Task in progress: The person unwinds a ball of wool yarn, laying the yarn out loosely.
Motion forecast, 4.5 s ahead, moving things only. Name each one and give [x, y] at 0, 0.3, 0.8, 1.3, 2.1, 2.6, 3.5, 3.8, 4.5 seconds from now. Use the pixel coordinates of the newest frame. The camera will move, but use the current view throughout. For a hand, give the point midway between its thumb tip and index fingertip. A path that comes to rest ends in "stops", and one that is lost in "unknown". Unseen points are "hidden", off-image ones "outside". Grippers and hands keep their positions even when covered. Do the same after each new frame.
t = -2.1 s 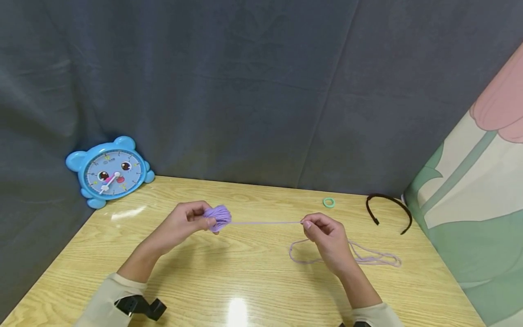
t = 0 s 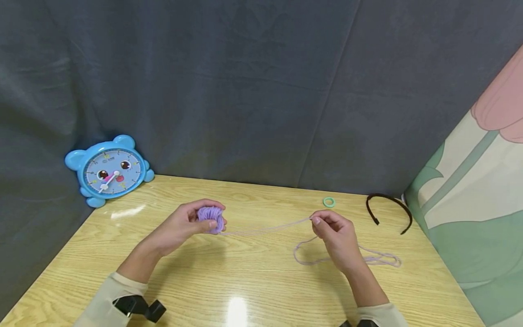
purple ball of yarn: [211, 219] [210, 219] [209, 218] [208, 217] [204, 215] [204, 214] [197, 211] [194, 209] [193, 208]
left hand: [227, 216] [225, 216] [224, 215] [223, 215] [220, 212] [220, 212] [212, 207] [209, 205] [208, 205]
right hand: [318, 221] [329, 215] [347, 209] [364, 210] [395, 208] [410, 207] [454, 210] [467, 212] [454, 209]

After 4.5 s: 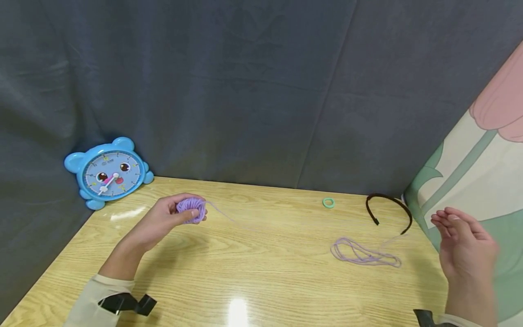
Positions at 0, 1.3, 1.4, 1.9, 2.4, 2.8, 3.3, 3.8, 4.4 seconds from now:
right hand: [453, 210] [266, 217] [258, 218] [235, 222] [248, 230] [275, 227] [294, 225] [310, 217] [325, 210]

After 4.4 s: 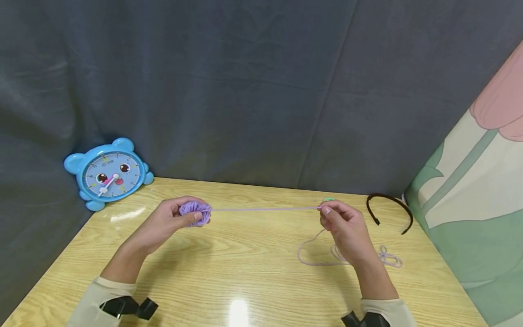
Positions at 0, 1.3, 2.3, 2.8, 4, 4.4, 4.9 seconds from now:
right hand: [327, 210] [369, 203] [400, 203] [414, 202] [454, 211] [449, 208] [419, 198]

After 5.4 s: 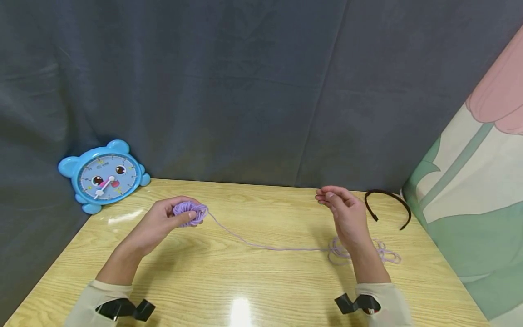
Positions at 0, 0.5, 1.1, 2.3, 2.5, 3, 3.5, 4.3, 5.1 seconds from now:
right hand: [331, 190] [279, 201] [232, 222] [269, 216] [275, 213] [288, 206] [300, 200] [326, 197] [342, 193]

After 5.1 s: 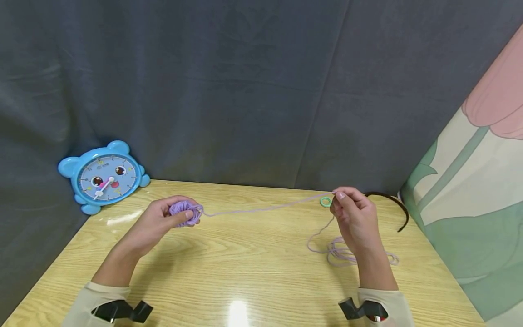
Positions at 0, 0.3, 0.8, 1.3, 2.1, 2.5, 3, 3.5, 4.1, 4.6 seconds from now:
right hand: [342, 194] [347, 193] [356, 193] [363, 192] [380, 195] [392, 197] [403, 196] [418, 197] [431, 199] [439, 202]

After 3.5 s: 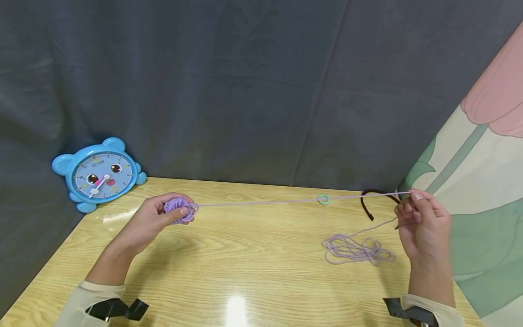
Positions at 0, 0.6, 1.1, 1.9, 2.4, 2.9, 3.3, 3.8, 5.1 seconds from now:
right hand: [417, 195] [430, 197] [438, 200] [447, 202] [440, 202] [376, 193] [286, 206] [248, 210] [236, 230]

